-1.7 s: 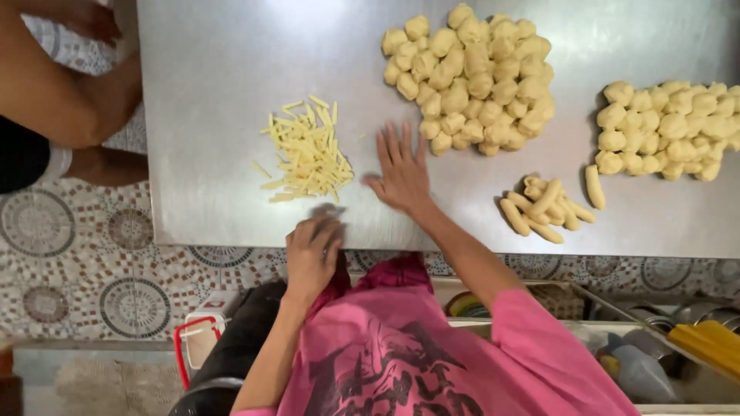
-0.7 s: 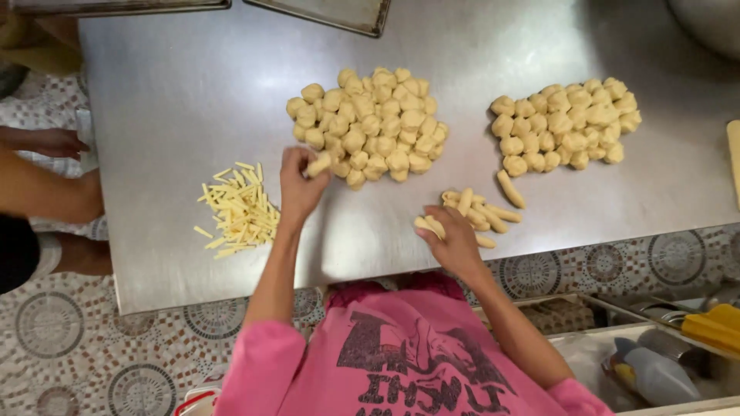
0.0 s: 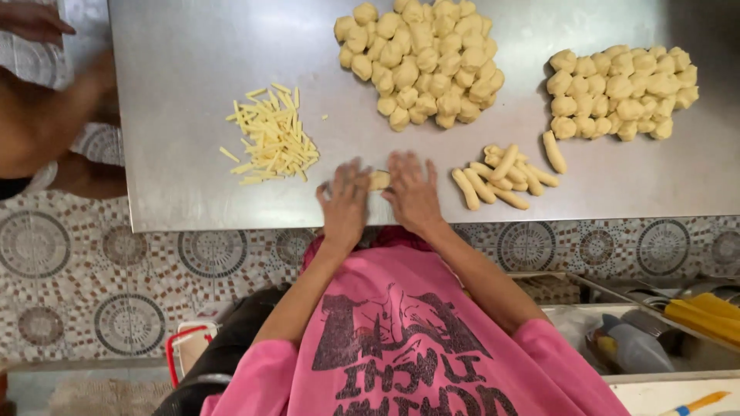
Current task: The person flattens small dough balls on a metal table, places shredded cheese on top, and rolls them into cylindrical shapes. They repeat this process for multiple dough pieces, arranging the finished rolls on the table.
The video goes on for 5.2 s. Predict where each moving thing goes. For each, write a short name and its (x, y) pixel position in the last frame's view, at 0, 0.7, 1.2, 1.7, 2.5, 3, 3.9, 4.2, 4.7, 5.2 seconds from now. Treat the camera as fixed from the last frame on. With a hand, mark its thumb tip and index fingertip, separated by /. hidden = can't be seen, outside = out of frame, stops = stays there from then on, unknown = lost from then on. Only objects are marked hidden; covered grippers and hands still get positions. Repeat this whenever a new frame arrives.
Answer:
dough piece: (378, 180) (375, 183) (374, 183) (374, 183) (380, 191) (376, 198) (374, 202) (389, 219) (466, 189) (466, 189)
dough piece: hidden hidden hidden hidden hidden hidden hidden (344, 21) (394, 180) (370, 177)
cheese strip: hidden hidden (244, 181) (311, 188) hidden hidden hidden hidden hidden hidden
left hand: (359, 196)/(368, 172) (366, 224)/(371, 202) (252, 187)/(243, 178) (307, 194)/(303, 195) (375, 195)/(373, 188) (374, 204)/(368, 192) (339, 82)/(340, 70) (362, 42)/(354, 26) (393, 185)/(385, 173) (350, 185)/(351, 159)
right hand: (382, 194)/(388, 160) (374, 237)/(375, 203) (354, 230)/(364, 200) (392, 220)/(391, 203) (376, 201)/(378, 188) (375, 206)/(374, 192) (349, 227)/(349, 198) (384, 225)/(385, 211) (395, 180)/(396, 169) (392, 181)/(405, 152)

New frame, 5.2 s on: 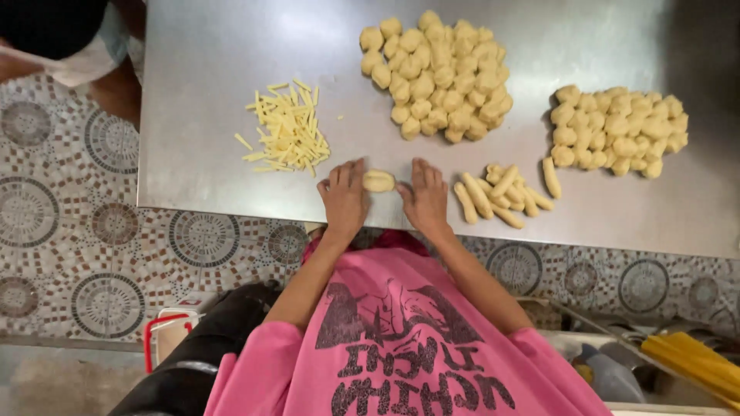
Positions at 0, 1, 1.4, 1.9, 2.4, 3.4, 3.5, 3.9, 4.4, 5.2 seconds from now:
dough piece: (378, 181) (379, 185) (378, 182) (382, 190) (374, 196) (356, 145) (365, 155) (380, 185) (387, 174) (387, 160)
left hand: (358, 187)/(363, 162) (367, 185)/(367, 187) (375, 184)/(370, 169) (374, 198)/(373, 191) (370, 207)/(371, 191) (298, 200)/(304, 187) (316, 164)/(330, 146) (395, 226)/(384, 187) (397, 191)/(371, 161) (416, 149)/(396, 112)
right hand: (399, 188)/(414, 161) (390, 205)/(397, 186) (379, 189)/(378, 167) (384, 200)/(385, 187) (385, 216)/(382, 187) (317, 153)/(345, 103) (329, 174)/(347, 126) (367, 230)/(370, 194) (384, 206)/(394, 165) (458, 230)/(477, 204)

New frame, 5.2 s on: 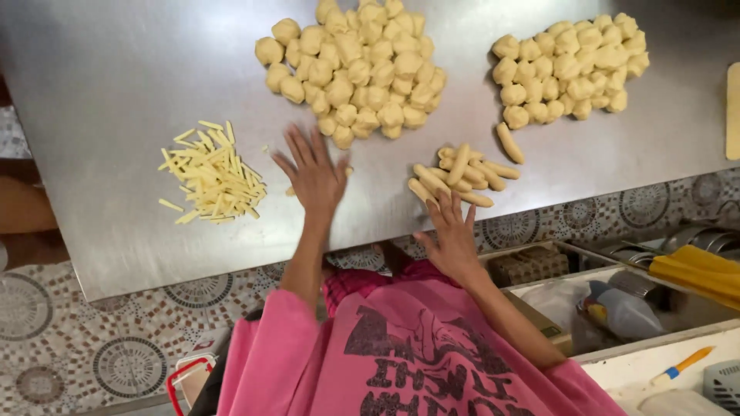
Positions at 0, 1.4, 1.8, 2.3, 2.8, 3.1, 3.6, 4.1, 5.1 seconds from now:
dough piece: (319, 181) (452, 162) (387, 202) (459, 152) (479, 157) (475, 147) (453, 123) stops
dough piece: hidden hidden hidden (422, 80) (382, 149) (376, 160) (338, 189) (343, 194) (342, 197)
left hand: (349, 158)/(313, 126) (477, 147)/(482, 124) (381, 191)/(380, 182) (428, 95)/(433, 85) (379, 155)/(367, 131) (374, 169)/(374, 154) (335, 190)/(332, 177) (330, 203)/(335, 180) (266, 144)/(262, 138)
right hand: (414, 234)/(427, 201) (478, 169)/(481, 135) (424, 195)/(418, 183) (477, 159)/(482, 148) (487, 149)/(491, 135) (485, 144)/(487, 132) (393, 187)/(402, 179) (341, 216)/(343, 178) (344, 234)/(351, 208)

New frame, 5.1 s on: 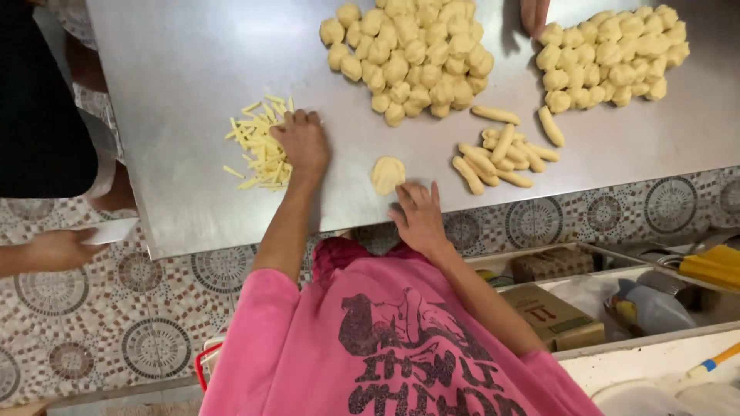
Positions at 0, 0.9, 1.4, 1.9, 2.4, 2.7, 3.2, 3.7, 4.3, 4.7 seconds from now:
dough piece: (388, 176) (387, 177) (385, 174) (381, 175) (390, 180) (390, 181) (385, 196) (373, 159) (369, 179) (375, 180)
cheese strip: (294, 119) (387, 165) (384, 165) hidden hidden hidden hidden hidden hidden hidden
left hand: (318, 126)/(315, 120) (386, 170)/(382, 167) (381, 168)/(380, 157) (381, 181)/(380, 174) (396, 187)/(392, 176) (393, 185)/(386, 172) (388, 209)/(388, 179) (323, 219)/(326, 203) (386, 209)/(362, 175) (399, 205)/(370, 174)
right hand: (389, 211)/(396, 186) (425, 128)/(436, 88) (588, 110)/(581, 109) (386, 176)/(393, 171) (394, 188)/(396, 174) (396, 188)/(401, 175) (389, 216)/(389, 184) (336, 174)/(349, 129) (357, 218)/(355, 183) (388, 214)/(378, 169)

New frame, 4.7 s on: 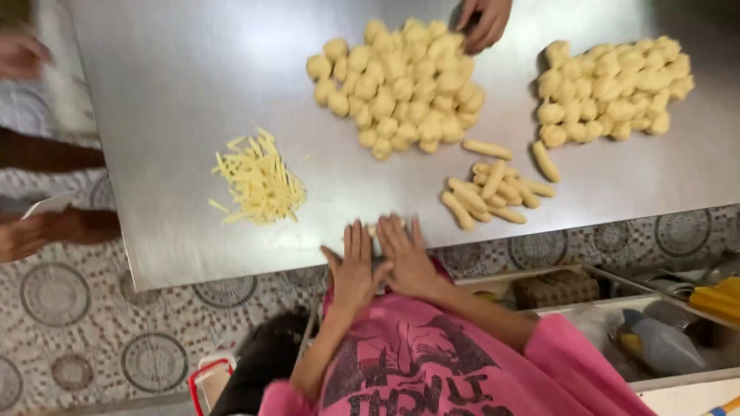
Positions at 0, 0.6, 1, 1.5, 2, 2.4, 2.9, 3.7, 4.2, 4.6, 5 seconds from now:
dough piece: (372, 231) (450, 188) (448, 174) stops
dough piece: hidden hidden (367, 146) (369, 167) (361, 215) (356, 208) (356, 208) (356, 208) (353, 225) (343, 191) (350, 212)
cheese strip: hidden hidden hidden hidden hidden (273, 137) (310, 158) hidden hidden hidden hidden
left hand: (394, 262)/(367, 227) (444, 216)/(445, 187) (373, 146)/(355, 131) (371, 172)/(360, 159) (355, 226)/(354, 199) (282, 144)/(294, 137) (306, 167)/(301, 157) (346, 212)/(348, 198) (344, 240)/(339, 226) (250, 198)/(212, 177) (230, 243)/(210, 222)
right hand: (383, 268)/(375, 225) (591, 126)/(617, 107) (510, 228)/(517, 209) (431, 282)/(438, 262) (370, 224)/(361, 199) (344, 249)/(349, 216) (354, 239)/(355, 218) (352, 218)/(352, 203) (354, 237)/(350, 215) (295, 182)/(321, 137) (307, 231)/(317, 188)

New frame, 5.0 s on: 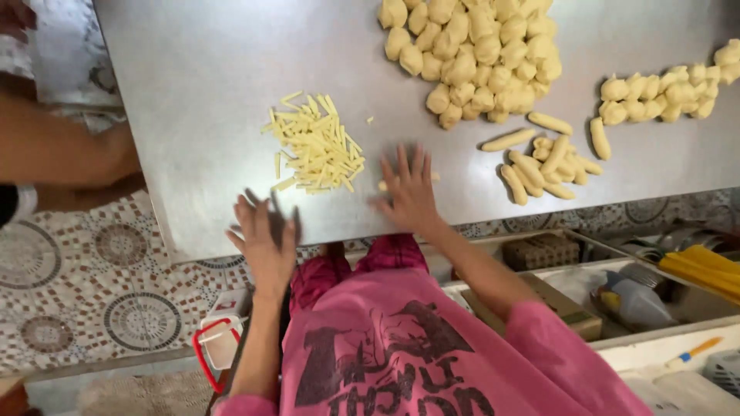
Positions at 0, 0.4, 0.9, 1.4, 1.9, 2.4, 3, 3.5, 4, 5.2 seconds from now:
dough piece: (408, 181) (407, 198) (501, 191) (516, 164) stops
dough piece: (410, 60) (410, 60) (429, 71) (432, 171) (425, 187) (432, 176) (429, 182) (418, 204) (418, 127) (554, 135)
dough piece: (397, 44) (397, 44) (397, 44) (397, 44) (397, 44) (397, 44) (397, 44) (397, 44) (397, 44) (417, 173)
cheese strip: hidden hidden hidden hidden (344, 153) (428, 172) hidden hidden hidden hidden
left hand: (294, 221)/(267, 197) (388, 153)/(390, 140) (432, 82)/(422, 70) (425, 198)/(436, 168) (365, 171)/(368, 162) (425, 178)/(422, 175) (431, 188)/(426, 178) (414, 226)/(420, 207) (334, 247)/(336, 238) (414, 189)/(423, 160)
right hand: (368, 204)/(382, 157) (379, 245)/(391, 201) (518, 202)/(521, 180) (435, 207)/(435, 172) (402, 230)/(416, 194) (444, 179)/(447, 157) (424, 190)/(433, 180) (419, 229)/(425, 195) (372, 136)/(384, 78) (420, 203)/(421, 161)

